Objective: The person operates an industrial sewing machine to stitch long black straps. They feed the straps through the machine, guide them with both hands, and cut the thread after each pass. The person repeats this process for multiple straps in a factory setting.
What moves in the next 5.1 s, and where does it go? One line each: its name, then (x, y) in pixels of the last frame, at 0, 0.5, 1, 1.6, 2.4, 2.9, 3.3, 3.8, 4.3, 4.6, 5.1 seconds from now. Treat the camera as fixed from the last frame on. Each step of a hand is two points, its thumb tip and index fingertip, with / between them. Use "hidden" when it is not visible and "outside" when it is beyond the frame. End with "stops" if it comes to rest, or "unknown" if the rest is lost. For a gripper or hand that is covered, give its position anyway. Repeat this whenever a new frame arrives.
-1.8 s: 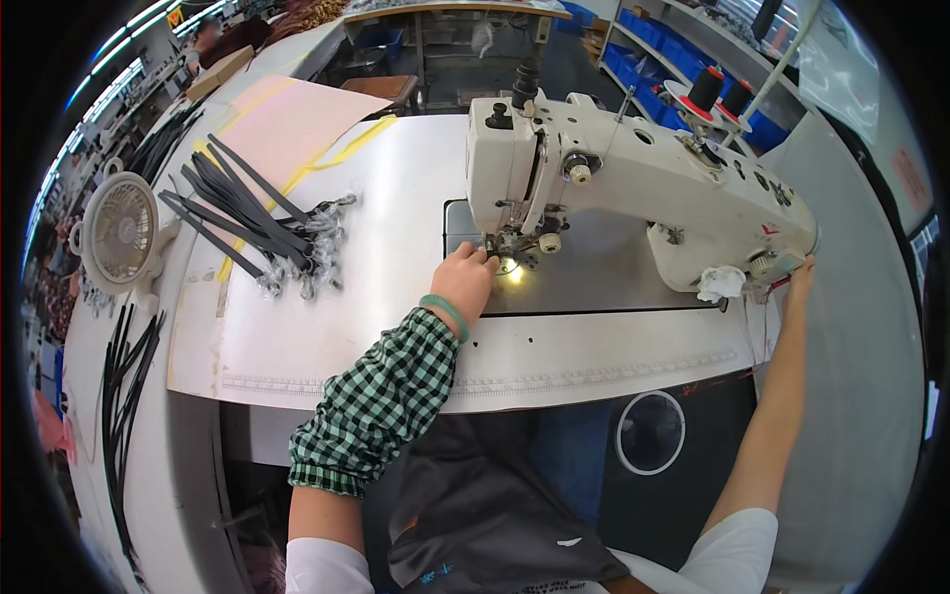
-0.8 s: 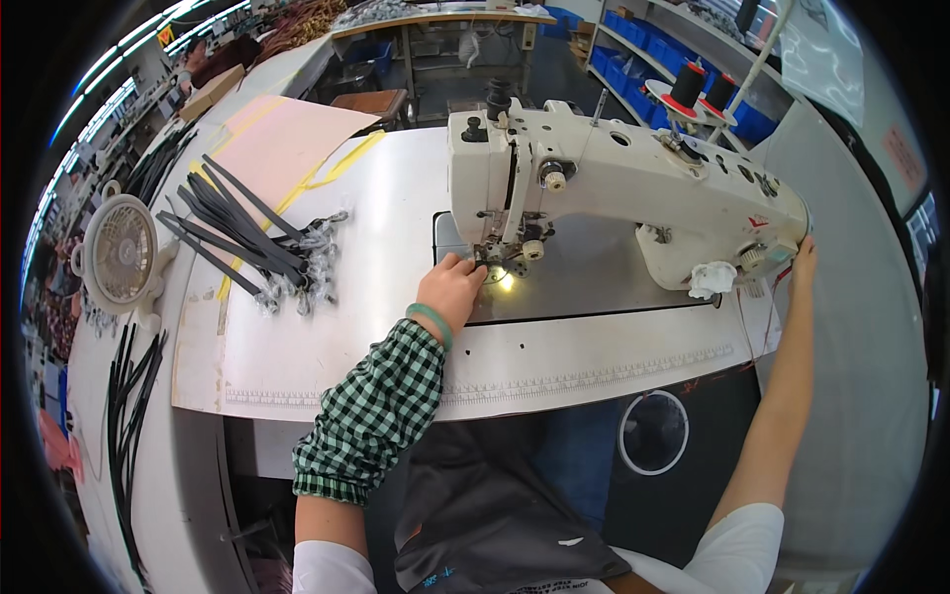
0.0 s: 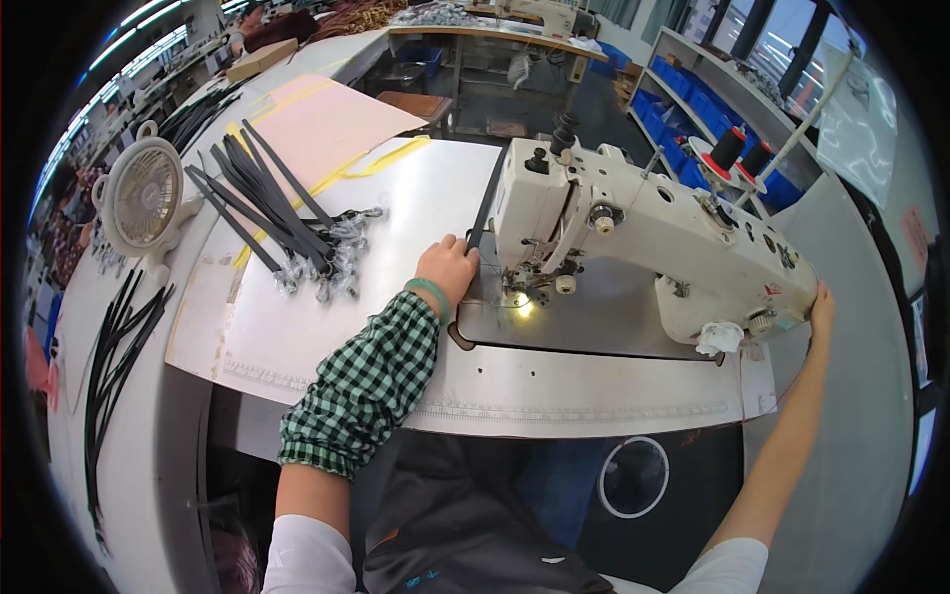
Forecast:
black strap with wrapped clasp: (237, 226) (237, 226) (235, 249) (448, 400) (499, 377) (508, 373) (497, 375) (505, 380) (507, 380) stops
sewing machine handwheel: (813, 297) (822, 307) (822, 307) (822, 307) (822, 307) (823, 297) (817, 293) (818, 297) (821, 299) (822, 302) (832, 305)
left hand: (462, 271)/(473, 258) (449, 264)/(465, 244) (310, 327)/(312, 314) (445, 282)/(441, 291) (502, 324)/(504, 302) (497, 317)/(518, 302) (489, 319)/(508, 303) (492, 319)/(509, 302) (495, 318)/(514, 300) (495, 316)/(513, 298) (502, 316)/(524, 300)
right hand: (822, 281)/(819, 288) (817, 323)/(809, 320) (672, 386)/(652, 383) (454, 487)/(450, 487) (821, 335)/(819, 327) (828, 272)/(829, 278) (824, 269)/(822, 274) (822, 296)/(815, 305) (831, 301)/(826, 303) (815, 317)/(808, 318) (828, 320)/(820, 321)

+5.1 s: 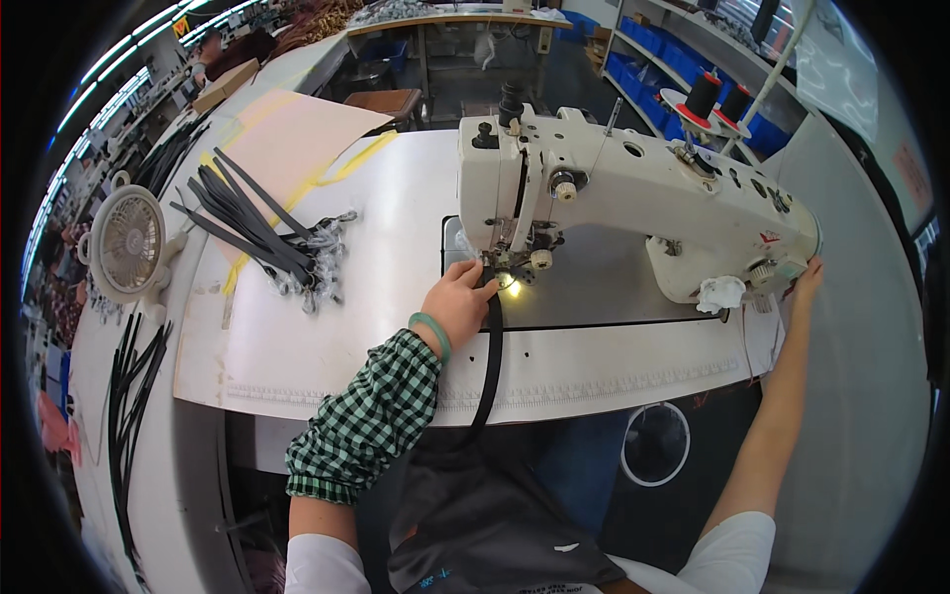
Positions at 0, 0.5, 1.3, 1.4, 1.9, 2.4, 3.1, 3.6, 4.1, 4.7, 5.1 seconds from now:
black strap with wrapped clasp: hidden hidden hidden hidden hidden hidden hidden hidden hidden (475, 162) (427, 200)
black strap with wrapped clasp: (494, 362) (490, 366) (486, 368) (484, 369) (486, 366) (479, 364) (491, 368) (499, 336) (486, 316) (489, 360) (489, 360)
thread snips on red string: hidden hidden hidden hidden hidden hidden hidden (519, 384) (516, 385) (550, 349) (490, 301)
left hand: (476, 303)/(495, 283) (471, 307)/(487, 287) (466, 299)/(486, 284) (461, 298)/(482, 282) (470, 298)/(489, 282) (465, 296)/(483, 280) (470, 317)/(480, 302) (463, 315)/(479, 301) (444, 283)/(464, 272) (468, 191)/(462, 163) (424, 299)/(424, 271)
right hand: (813, 253)/(806, 255) (807, 253)/(799, 250) (811, 220)/(812, 228) (809, 218)/(808, 227) (812, 252)/(802, 251) (807, 210)/(807, 220) (737, 273)/(727, 267) (501, 385)/(490, 368) (500, 386)/(495, 367) (530, 347)/(521, 326) (502, 311)/(502, 287)

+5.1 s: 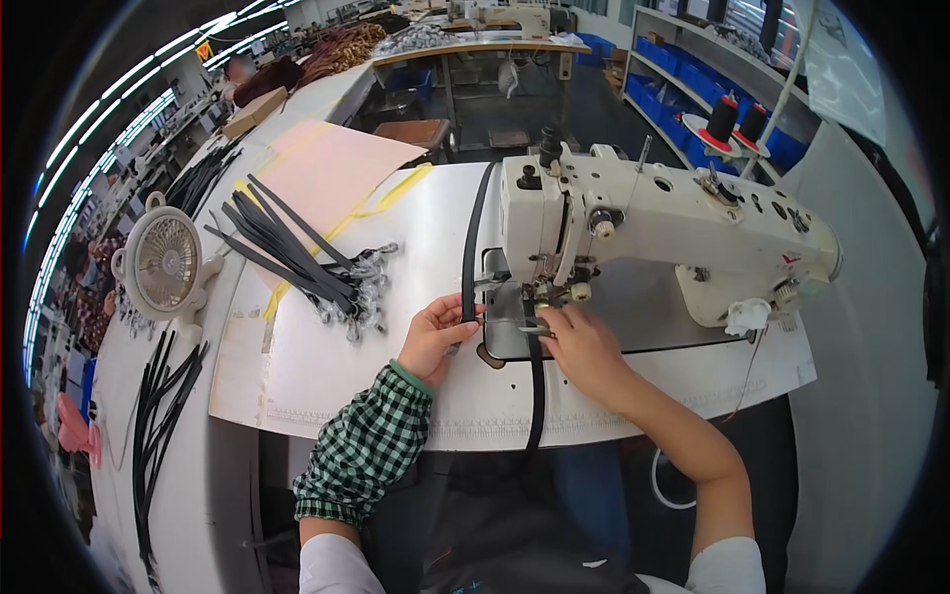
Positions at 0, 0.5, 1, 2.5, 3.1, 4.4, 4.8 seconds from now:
black strap with wrapped clasp: (473, 230) (468, 242) (461, 238) (175, 381) hidden hidden hidden
black strap with wrapped clasp: (539, 386) (539, 386) (539, 386) (517, 362) (541, 345) (523, 351) (526, 344)
thread snips on red string: (536, 330) (533, 319) (490, 301) (558, 395) (551, 403) (563, 398) (562, 398)
left hand: (472, 327)/(472, 299) (478, 331)/(475, 303) (474, 329)/(470, 303) (126, 512)/(135, 497) (460, 383)/(474, 363) (533, 352)/(538, 322) (534, 352)/(537, 323)
right hand: (547, 340)/(548, 316) (530, 327)/(534, 306) (507, 317)/(508, 306) (544, 388)/(539, 377) (538, 394)/(539, 386) (545, 389)/(544, 378) unknown

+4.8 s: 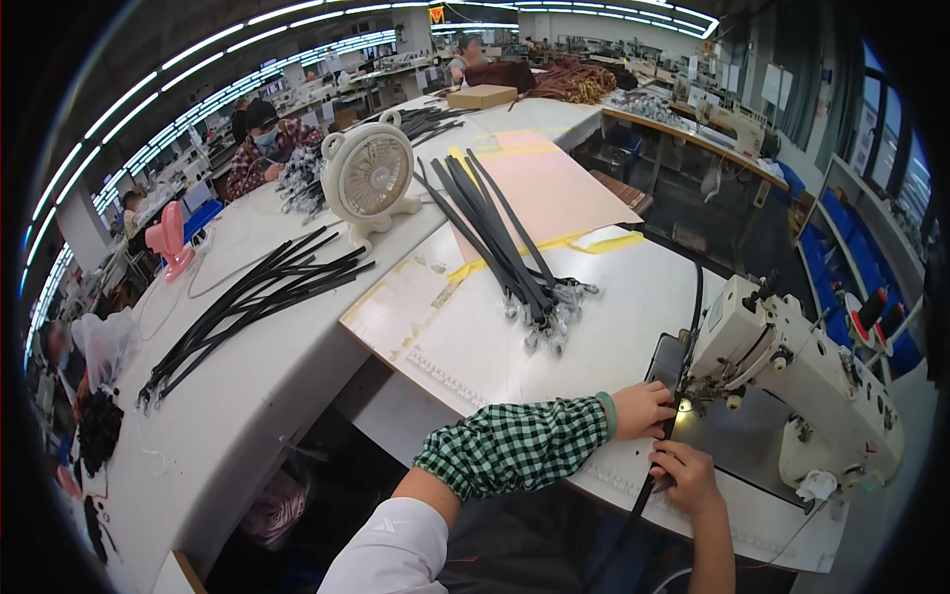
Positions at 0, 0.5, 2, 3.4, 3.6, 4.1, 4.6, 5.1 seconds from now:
black strap with wrapped clasp: (669, 423) (672, 417) (670, 401) (674, 380) (675, 379) (644, 306) stops
sewing machine handwheel: (894, 434) (894, 434) (894, 434) (898, 467) stops
left hand: (655, 435)/(671, 413) (655, 435)/(671, 413) (653, 414)/(662, 409) (667, 376)/(668, 376) (667, 376)/(667, 374) (661, 389)/(661, 382) stops

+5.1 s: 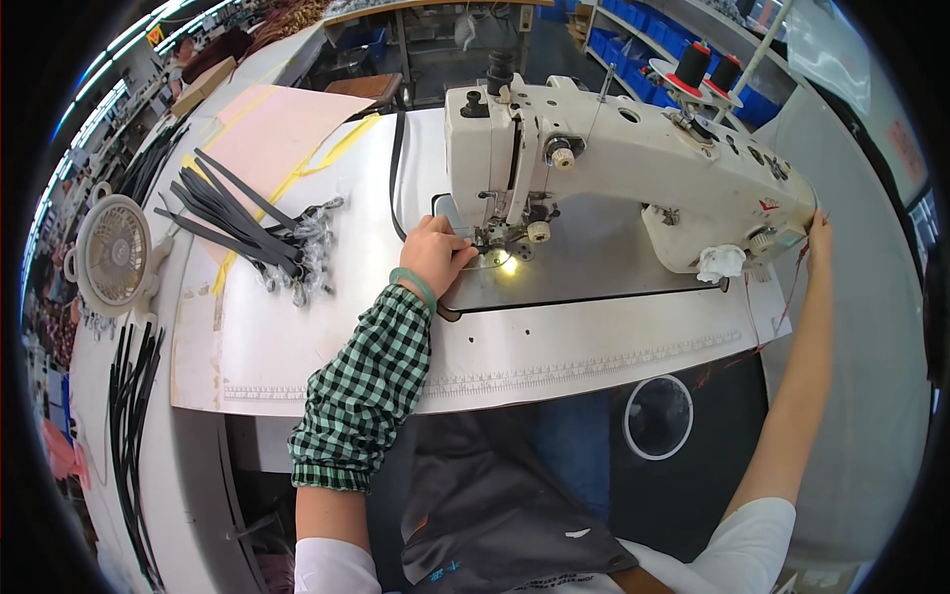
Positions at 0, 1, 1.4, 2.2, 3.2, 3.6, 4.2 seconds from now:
black strap with wrapped clasp: (393, 181) (389, 184) (405, 179) (398, 230) (376, 306) (416, 380) (498, 318)
thread snips on red string: hidden hidden hidden hidden (512, 342) (516, 353) (520, 371)
left hand: (469, 253)/(465, 247) (467, 249)/(463, 245) (477, 246)/(473, 241) (498, 298)/(490, 299) (506, 382)/(505, 374) (521, 441)/(523, 428) (503, 452)/(488, 446)
right hand: (816, 209)/(808, 214) (819, 203)/(818, 206) (822, 217)/(816, 225) (816, 244)/(808, 241) (510, 336)/(494, 319) (505, 345)/(497, 332) (508, 364)/(507, 354)

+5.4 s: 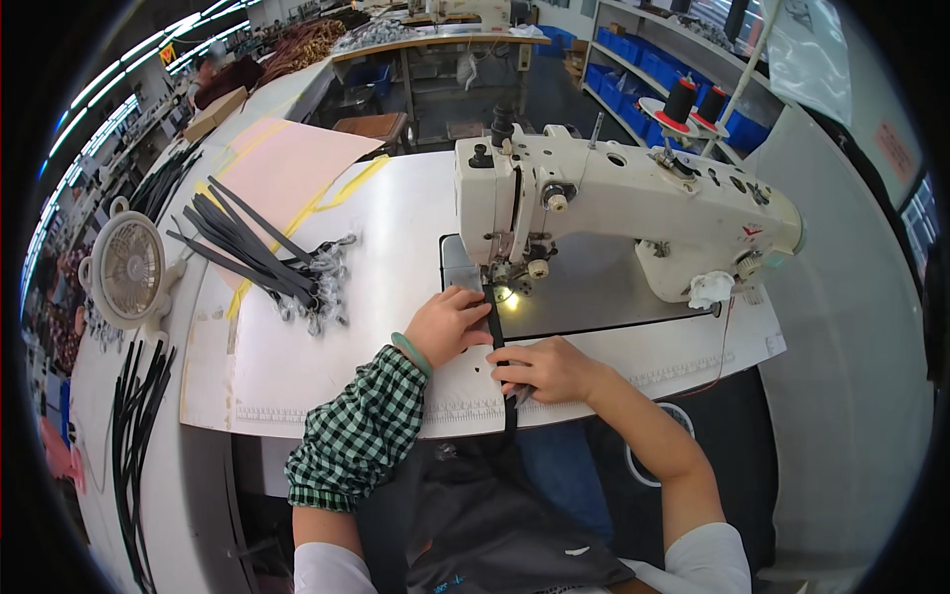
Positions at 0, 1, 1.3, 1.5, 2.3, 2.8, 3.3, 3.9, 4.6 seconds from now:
black strap with wrapped clasp: (499, 339) (494, 338) (496, 336) (495, 336) (497, 327) (496, 325) (492, 309) (488, 286) (487, 286)
thread snips on red string: (522, 394) (513, 395) (515, 395) (516, 395) (523, 394) (529, 389) (531, 358) (626, 333) hidden
left hand: (484, 340)/(486, 306) (480, 341)/(483, 308) (483, 342)/(485, 307) (483, 342)/(484, 308) (488, 341)/(489, 308) (486, 340)/(488, 309) (477, 324)/(488, 310) (498, 325)/(492, 301) (494, 319)/(490, 304)
right hand: (509, 390)/(507, 380) (504, 389)/(501, 381) (507, 388)/(503, 381) (509, 387)/(505, 381) (514, 383)/(509, 376) (516, 378)/(511, 372) (523, 352)/(512, 341) (611, 320)/(605, 307) (756, 267)/(755, 254)

